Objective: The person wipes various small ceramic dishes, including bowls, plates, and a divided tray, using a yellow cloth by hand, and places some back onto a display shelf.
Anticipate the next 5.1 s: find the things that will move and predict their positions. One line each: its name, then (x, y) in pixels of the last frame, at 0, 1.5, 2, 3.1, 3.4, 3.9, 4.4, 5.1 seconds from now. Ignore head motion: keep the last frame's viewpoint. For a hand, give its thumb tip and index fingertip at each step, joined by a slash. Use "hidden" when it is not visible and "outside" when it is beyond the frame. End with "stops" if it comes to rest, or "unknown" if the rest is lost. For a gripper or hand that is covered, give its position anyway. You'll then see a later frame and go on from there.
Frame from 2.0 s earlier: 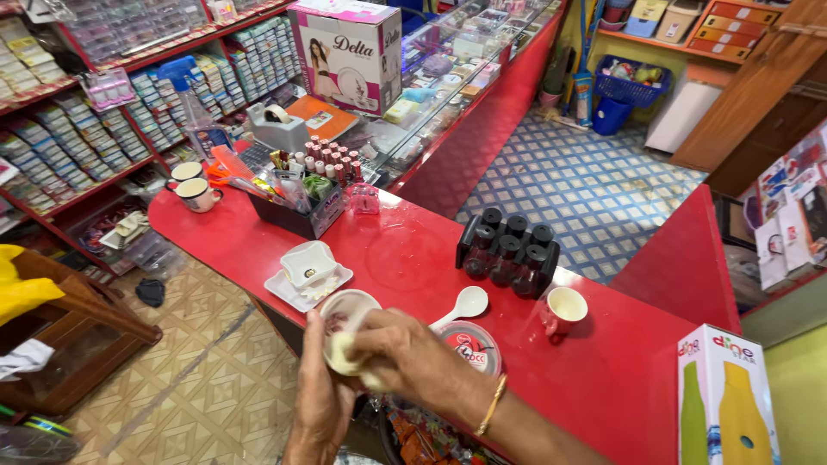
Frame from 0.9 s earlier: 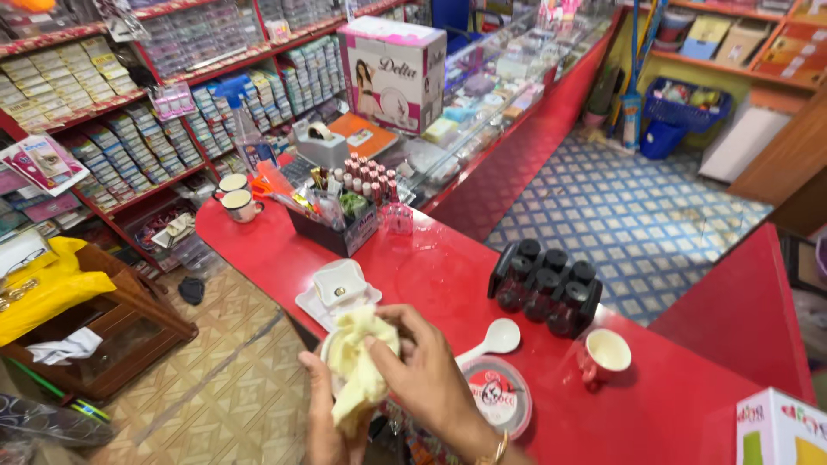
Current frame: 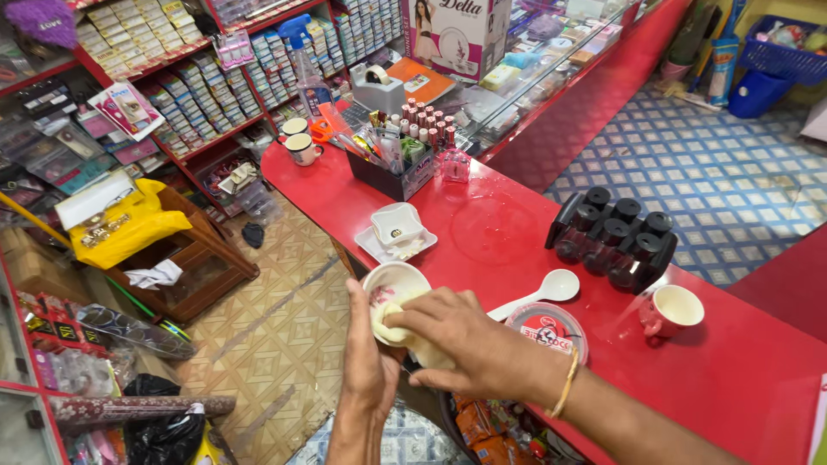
small white bowl with pink flowers: (394, 300) (390, 449) (412, 387) (417, 396) (432, 422) (449, 401) (448, 403) (383, 387)
pale yellow cloth: (403, 331) (420, 437) (422, 413) (469, 415) (452, 381) (488, 389) (470, 350) (405, 427)
left hand: (347, 289)/(394, 277) (364, 463)/(401, 446) (411, 414)/(433, 394) (364, 361)/(392, 386) (410, 377)/(424, 379) (418, 367)/(443, 380) (418, 373)/(444, 377) (367, 364)/(386, 348)
right hand: (420, 369)/(395, 326) (403, 434)/(412, 393) (401, 430)/(418, 367) (458, 349)/(447, 382) (436, 364)/(431, 373) (480, 342)/(463, 355) (458, 329)/(453, 336) (401, 437)/(396, 394)

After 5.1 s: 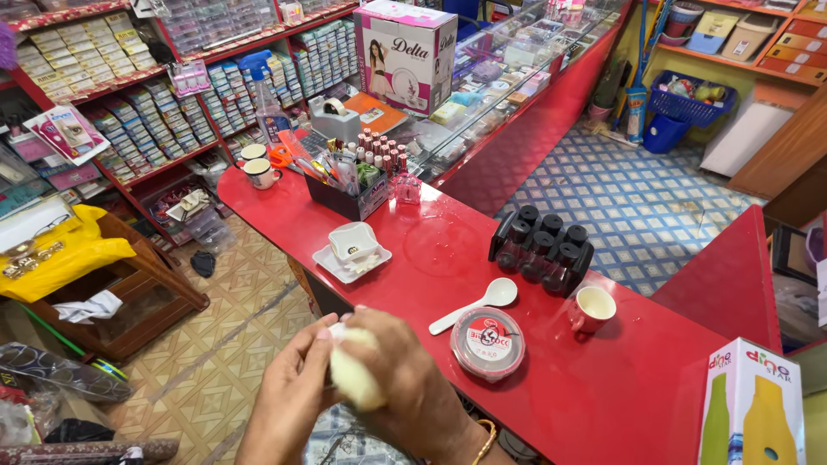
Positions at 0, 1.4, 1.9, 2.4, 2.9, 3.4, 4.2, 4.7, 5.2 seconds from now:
small white bowl with pink flowers: (340, 355) outside outside outside outside outside outside outside hidden
pale yellow cloth: (355, 369) outside outside outside outside outside outside outside outside
left hand: (323, 334)/(342, 322) outside outside outside outside outside outside outside outside
right hand: (352, 381)/(346, 338) outside outside outside outside outside outside outside outside

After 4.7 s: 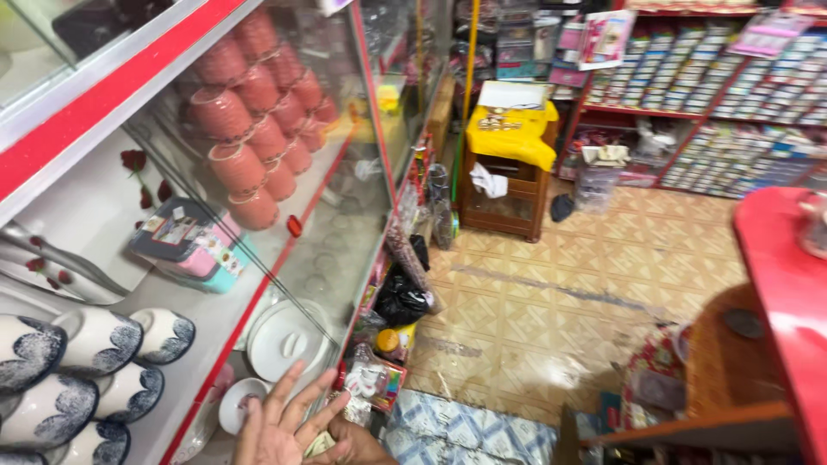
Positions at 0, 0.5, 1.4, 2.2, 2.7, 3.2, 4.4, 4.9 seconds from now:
pale yellow cloth: (320, 446) outside outside outside hidden outside outside hidden
left hand: (251, 394)/(298, 360) (417, 419)/(492, 408) unknown
right hand: (291, 425)/(301, 411) outside outside outside unknown

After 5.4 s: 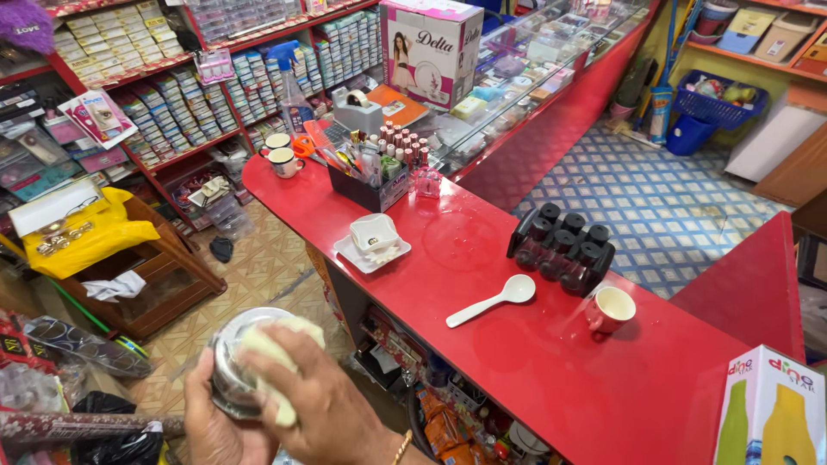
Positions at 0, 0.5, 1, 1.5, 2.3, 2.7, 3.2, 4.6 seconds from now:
pale yellow cloth: (278, 358) (262, 330) (267, 347) (328, 318) (269, 276) (279, 278) (309, 280) (327, 286)
round steel container with red-labelled lid: (253, 363) (239, 360) (224, 358) (264, 324) (255, 334) (242, 321) (252, 322) (262, 306)
left hand: (205, 348)/(250, 324) (225, 366)/(249, 327) (167, 358)/(227, 319) (191, 342)/(254, 310) (224, 337)/(238, 315) (184, 335)/(226, 299) (221, 306)/(227, 295) (225, 297)/(246, 295)
right hand: (261, 393)/(251, 346) (237, 382)/(223, 336) (265, 411)/(234, 361) (286, 346)/(289, 280) (255, 319)/(247, 253) (279, 280)/(273, 244) (296, 282)/(289, 255) (314, 298)/(329, 262)

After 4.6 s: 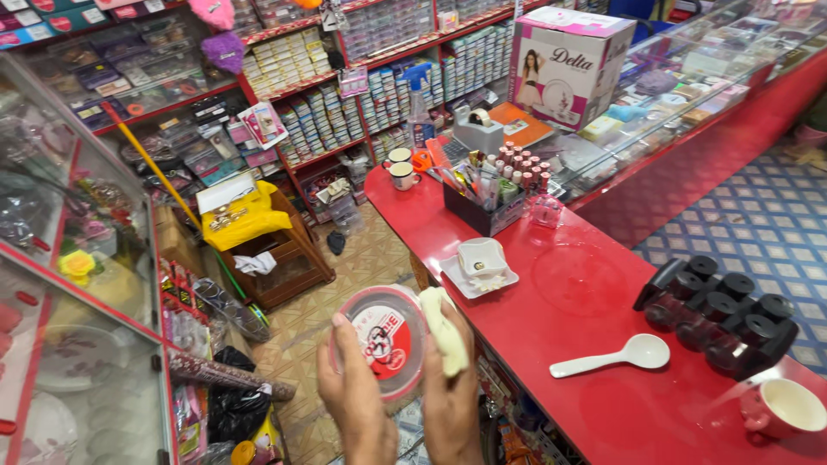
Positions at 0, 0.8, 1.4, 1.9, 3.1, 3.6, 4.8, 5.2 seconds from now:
pale yellow cloth: (443, 331) (431, 298) (431, 320) (418, 310) (427, 389) (194, 401) (112, 389) outside
round steel container with red-labelled lid: (380, 342) (395, 334) (355, 327) (372, 345) (357, 379) (236, 401) (160, 379) outside
left hand: (346, 324)/(363, 321) (358, 333)/(387, 321) (319, 330)/(334, 312) (340, 324)/(341, 303) (327, 381)/(329, 360) (182, 435)/(206, 396) (86, 454)/(141, 412) outside
right hand: (430, 343)/(447, 305) (440, 324)/(421, 295) (421, 332)/(414, 295) (416, 337)/(409, 289) (413, 374)/(380, 381) (200, 445)/(192, 377) (173, 415)/(127, 390) outside

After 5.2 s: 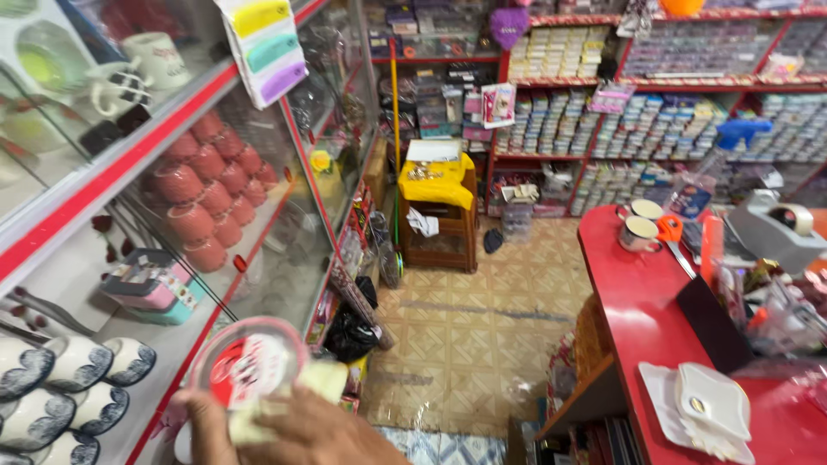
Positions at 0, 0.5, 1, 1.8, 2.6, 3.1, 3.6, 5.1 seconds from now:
pale yellow cloth: (304, 394) (291, 428) (304, 419) (235, 450) (244, 428) (241, 433) (243, 407) (233, 448)
round steel container with red-labelled lid: (249, 368) (229, 408) (247, 422) outside outside outside outside (209, 458)
left hand: (193, 382)/(243, 355) (189, 445)/(214, 411) (217, 415)/(200, 417) outside (209, 421)/(208, 421) (206, 418)/(202, 422) (200, 416)/(199, 424) (187, 447)/(183, 446)
right hand: (296, 457)/(272, 434) (251, 434)/(281, 383) (284, 415)/(288, 393) (225, 455)/(224, 442) (231, 421)/(244, 393) (227, 421)/(238, 389) (230, 389)/(258, 359) (227, 454)/(224, 435)

